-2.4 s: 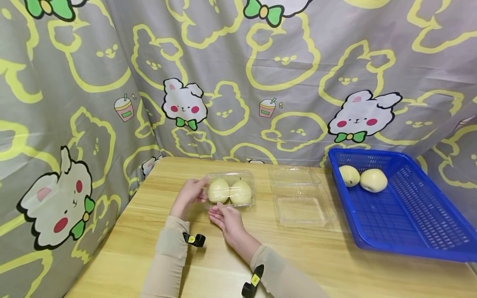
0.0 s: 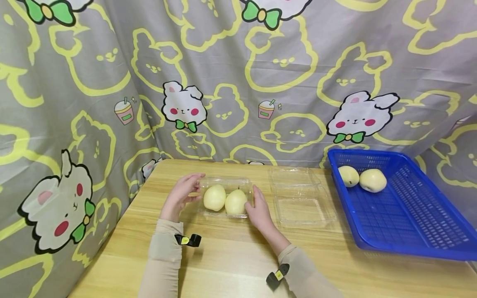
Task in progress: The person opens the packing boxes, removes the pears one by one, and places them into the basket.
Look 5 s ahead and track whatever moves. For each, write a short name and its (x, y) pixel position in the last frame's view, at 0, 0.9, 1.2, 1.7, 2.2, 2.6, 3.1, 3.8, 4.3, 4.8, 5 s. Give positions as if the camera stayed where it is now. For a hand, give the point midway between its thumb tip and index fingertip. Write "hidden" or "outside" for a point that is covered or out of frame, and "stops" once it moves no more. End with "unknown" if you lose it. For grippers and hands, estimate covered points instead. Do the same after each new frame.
left hand: (202, 175) (199, 167) (203, 171) (204, 177) (208, 179) (211, 180) (205, 179) (204, 183) (205, 187) stops

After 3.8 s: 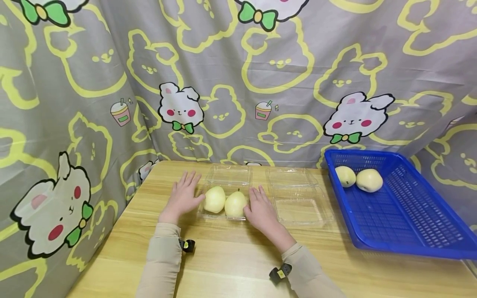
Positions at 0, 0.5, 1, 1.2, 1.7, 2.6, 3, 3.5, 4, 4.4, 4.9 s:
pale yellow pear: (236, 204) (236, 204) (236, 204) (236, 204) (234, 204) (234, 204) (234, 201) (245, 190) (266, 176) (294, 169) (317, 169)

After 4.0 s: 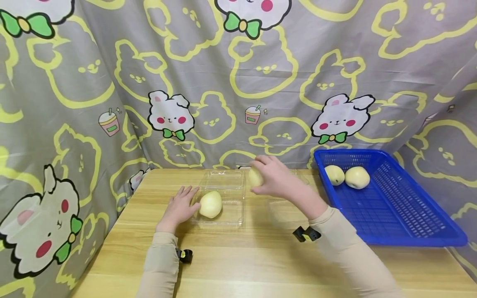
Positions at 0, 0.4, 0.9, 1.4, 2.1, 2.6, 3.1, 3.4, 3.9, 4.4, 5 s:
pale yellow pear: (257, 178) (284, 170) (306, 168) (326, 168) (339, 170) (344, 176) (348, 181) (348, 184) (347, 189) stops
right hand: (251, 178) (277, 169) (302, 166) (322, 165) (335, 166) (340, 172) (343, 178) (343, 180) (343, 187) (342, 190) (346, 180)

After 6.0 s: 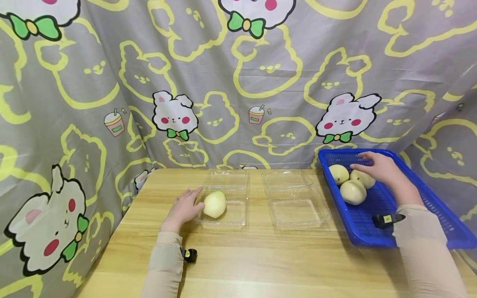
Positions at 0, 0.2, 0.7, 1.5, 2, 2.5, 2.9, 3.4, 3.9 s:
right hand: (358, 160) (359, 155) (355, 150) (323, 153) (295, 163) (275, 174) unknown

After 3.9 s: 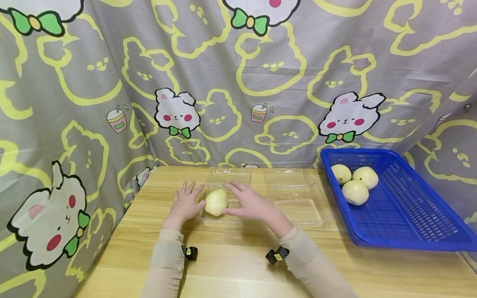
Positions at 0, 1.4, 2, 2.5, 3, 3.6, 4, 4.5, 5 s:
pale yellow pear: (216, 202) (215, 203) (215, 203) (218, 202) (225, 197) (234, 192) (241, 189) (251, 184) (264, 180)
right hand: (222, 198) (210, 204) (211, 204) (215, 202) (222, 198) (231, 193) (238, 190) (248, 185) (261, 181)

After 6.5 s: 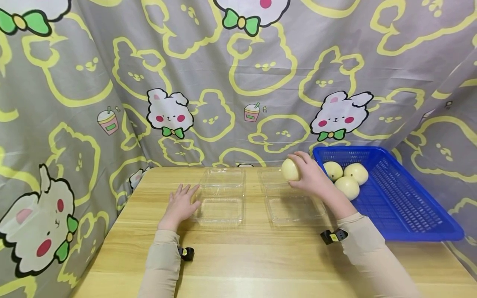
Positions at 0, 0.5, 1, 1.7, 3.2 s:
pale yellow pear: (291, 170) (303, 167) (314, 165) (332, 161) (361, 164)
right hand: (290, 170) (303, 166) (314, 163) (332, 160) (363, 162)

